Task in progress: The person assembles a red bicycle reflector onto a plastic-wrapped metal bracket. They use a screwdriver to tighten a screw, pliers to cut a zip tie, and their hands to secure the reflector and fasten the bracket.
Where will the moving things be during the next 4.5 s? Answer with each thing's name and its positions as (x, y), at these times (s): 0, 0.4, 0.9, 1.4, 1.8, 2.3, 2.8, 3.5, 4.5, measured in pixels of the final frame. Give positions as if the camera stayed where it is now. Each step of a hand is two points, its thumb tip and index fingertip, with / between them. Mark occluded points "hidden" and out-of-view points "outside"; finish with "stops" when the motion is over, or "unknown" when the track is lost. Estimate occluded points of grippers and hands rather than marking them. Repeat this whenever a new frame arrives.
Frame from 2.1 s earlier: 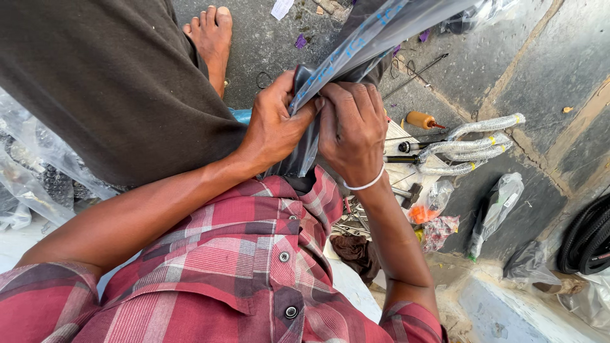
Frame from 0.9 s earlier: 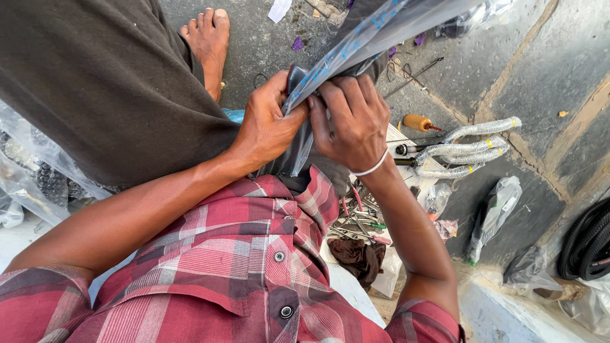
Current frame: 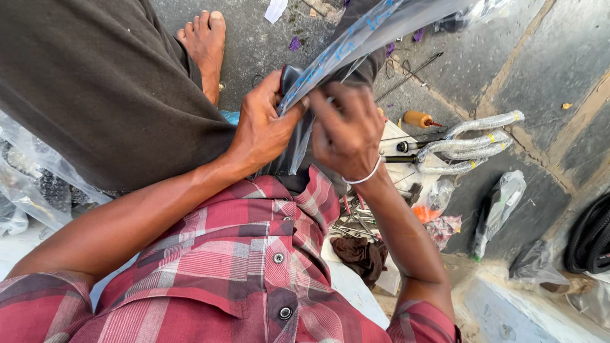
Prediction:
plastic-wrapped bicycle mudguard: (345, 50) (340, 53) (336, 57) (334, 70) (336, 79) (331, 80) (334, 84) (296, 67) (272, 37)
red reflector with black housing: (290, 78) (289, 81) (291, 82) (288, 83) (291, 84) (291, 84) (290, 86) hidden (236, 29)
pink-handled pliers: (350, 202) (350, 202) (350, 202) (350, 202) (350, 202) (350, 202) (350, 202) (339, 179) (339, 93)
left hand: (304, 100)/(303, 89) (305, 102)/(305, 88) (299, 108)/(307, 87) (295, 109)/(302, 78) (299, 109)/(305, 81) (299, 109)/(303, 88) (292, 99)/(293, 77) (305, 80)/(282, 64) (266, 62)/(241, 19)
right hand: (330, 108)/(321, 82) (325, 98)/(325, 81) (311, 103)/(326, 99) (312, 95)/(320, 92) (318, 106)/(325, 93) (315, 107)/(322, 99) (316, 110)/(329, 97) (356, 186)/(362, 177) (371, 128)/(372, 104)

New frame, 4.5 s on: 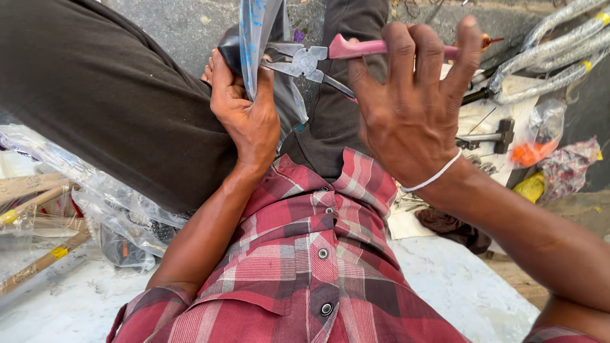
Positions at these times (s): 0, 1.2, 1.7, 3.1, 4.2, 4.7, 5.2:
plastic-wrapped bicycle mudguard: (262, 43) (255, 42) (250, 42) (254, 33) (258, 33) (261, 34) (257, 27)
pink-handled pliers: (338, 65) (327, 58) (331, 56) (325, 74) (338, 67) (336, 71) (371, 79)
left hand: (264, 68)/(232, 42) (263, 60)/(231, 39) (264, 56)/(254, 50) (267, 64)/(251, 46) (272, 65)/(267, 56) (272, 69)/(258, 54) (267, 70)/(251, 47)
right hand: (379, 85)/(367, 61) (389, 88)/(383, 63) (403, 90)/(393, 55) (400, 106)/(395, 86) (409, 95)/(409, 69) (383, 109)/(402, 84) (370, 151)/(363, 144)

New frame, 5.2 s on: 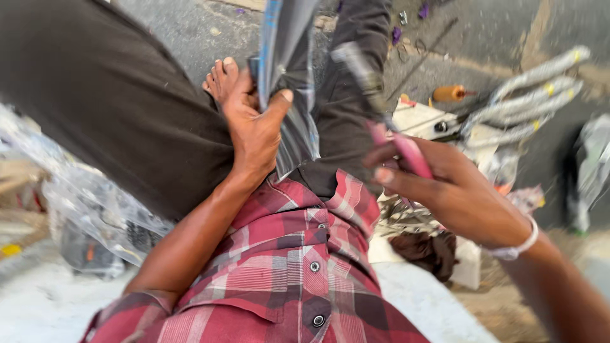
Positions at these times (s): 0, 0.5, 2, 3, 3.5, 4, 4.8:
plastic-wrapped bicycle mudguard: (286, 52) (278, 51) (270, 54) (273, 60) (282, 62) (278, 63) (256, 30)
red reflector with black housing: (253, 69) (247, 70) (243, 73) (246, 75) (254, 79) (252, 79) (225, 65)
pink-handled pliers: (379, 112) (335, 107) (325, 83) (336, 82) (340, 104) (344, 92) (386, 93)
left hand: (289, 91)/(277, 69) (278, 80)/(264, 77) (278, 83)/(265, 67) (280, 85)/(268, 72) (284, 91)/(258, 67) (280, 91)/(251, 63) (277, 84)/(218, 53)
right hand: (381, 176)/(372, 169) (385, 127)/(365, 93) (388, 100)/(397, 75) (382, 91)/(393, 69) (376, 153)/(400, 149) (394, 132)/(402, 105) (385, 133)/(394, 107)

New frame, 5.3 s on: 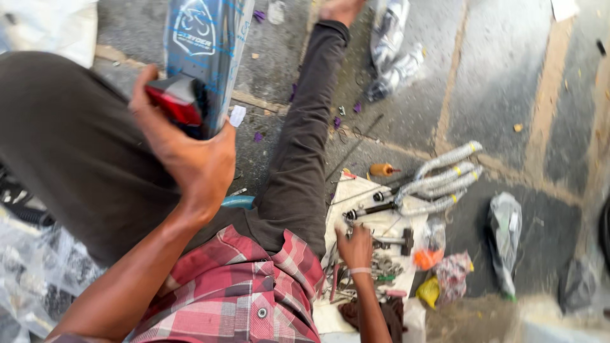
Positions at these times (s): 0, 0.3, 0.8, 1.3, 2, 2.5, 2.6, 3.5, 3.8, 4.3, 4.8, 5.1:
plastic-wrapped bicycle mudguard: (205, 38) (221, 44) (282, 72) (286, 86) (264, 114) (302, 75) (306, 81) (309, 92) (311, 95) (313, 105) (320, 136) (340, 141)
red reflector with black housing: (177, 101) (199, 108) (286, 92) (287, 105) (254, 89) (308, 90) (311, 97) (323, 88) (326, 93) (329, 112) (330, 153) (328, 173)
long metal nail: hidden hidden hidden hidden hidden hidden hidden (315, 170) (319, 173) (303, 157) (308, 176) (307, 190)
left hand: (223, 110)/(155, 72) (230, 116)/(165, 86) (217, 105)/(249, 122) (293, 134)/(293, 108) (276, 132)/(266, 141) (277, 118)/(294, 114) (284, 128)/(295, 123) (292, 150)/(294, 122) (291, 154)/(293, 128) (297, 160)/(299, 139) (304, 173)/(297, 163) (307, 176)/(307, 171)
right hand: (337, 229)/(354, 226) (266, 81)/(256, 59) (310, 32)/(309, 26) (343, 121)/(320, 115) (373, 160)/(381, 164) (359, 164)/(364, 168) (372, 153)/(374, 155) (331, 208)/(338, 206) (330, 211)/(334, 210) (303, 162)/(309, 157) (344, 196)/(351, 193) (360, 171)/(361, 171)

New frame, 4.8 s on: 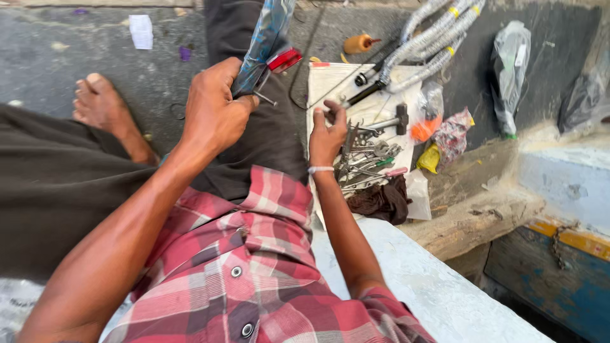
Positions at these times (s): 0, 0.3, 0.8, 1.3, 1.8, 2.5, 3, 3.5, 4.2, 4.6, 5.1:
plastic-wrapped bicycle mudguard: (267, 38) (297, 36) outside outside stops
red reflector with black housing: (284, 59) (294, 84) (304, 71) (285, 73) stops
long metal nail: (265, 98) (275, 112) (286, 99) (266, 98) stops
small bolt with metal clip: hidden hidden hidden (292, 113) (230, 152) (219, 144) (230, 153) (228, 153) (228, 148) (223, 145) (259, 134)
small metal nut: hidden hidden hidden hidden hidden hidden hidden hidden hidden (209, 139) (230, 139)
left hand: (255, 98)/(241, 89) (266, 98)/(264, 91) (286, 91)/(278, 63) (291, 124)/(297, 103) (230, 156)/(232, 145) (215, 152)/(217, 145) (223, 153)/(223, 144) (225, 162)/(224, 145) (226, 155)/(225, 142) (213, 142)/(215, 138) (236, 146)/(236, 136)
right hand: (318, 108)/(326, 101) (333, 68)/(334, 67) outside (298, 115)/(307, 88) (239, 162)/(247, 168) (229, 151)/(224, 152) (240, 143)/(232, 151) (237, 148)/(233, 152) (240, 147)/(236, 141) (233, 148)/(229, 141) (272, 135)/(268, 124)

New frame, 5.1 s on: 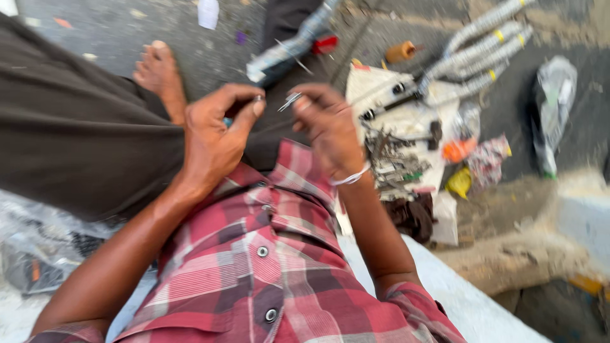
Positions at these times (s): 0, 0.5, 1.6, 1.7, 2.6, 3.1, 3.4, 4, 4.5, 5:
plastic-wrapped bicycle mudguard: (305, 36) (305, 36) (278, 3) (279, 8) outside outside outside (317, 52) (330, 53) (340, 39)
red reflector with black housing: (325, 44) (325, 44) (304, 22) (304, 26) (260, 14) (268, 14) (282, 23) (326, 84) (327, 90) (336, 80)
long metal nail: (303, 67) (303, 67) (285, 81) (284, 83) hidden hidden hidden hidden hidden hidden
small bolt with metal clip: (290, 101) (349, 127) (315, 114) (287, 115) (351, 68) (241, 81) (242, 75) (290, 103) (299, 108) hidden
small metal nut: (258, 98) hidden hidden hidden hidden hidden hidden hidden hidden (325, 115)
left hand: (264, 107)/(265, 96) (339, 110)/(342, 99) (276, 85)/(272, 58) (274, 87)/(271, 61) (232, 86)/(228, 69) (238, 86)/(234, 66) (247, 92)/(245, 70) (296, 109)/(285, 97) (299, 113)/(291, 100) (314, 119)/(325, 88)
right hand: (304, 103)/(300, 91) (359, 115)/(354, 108) (328, 115)/(334, 79) (293, 110)/(293, 73) (359, 81)/(362, 72) (248, 88)/(255, 78) (247, 75)/(271, 56) (367, 107)/(370, 99) (345, 137)/(351, 137) (338, 118)/(338, 106)

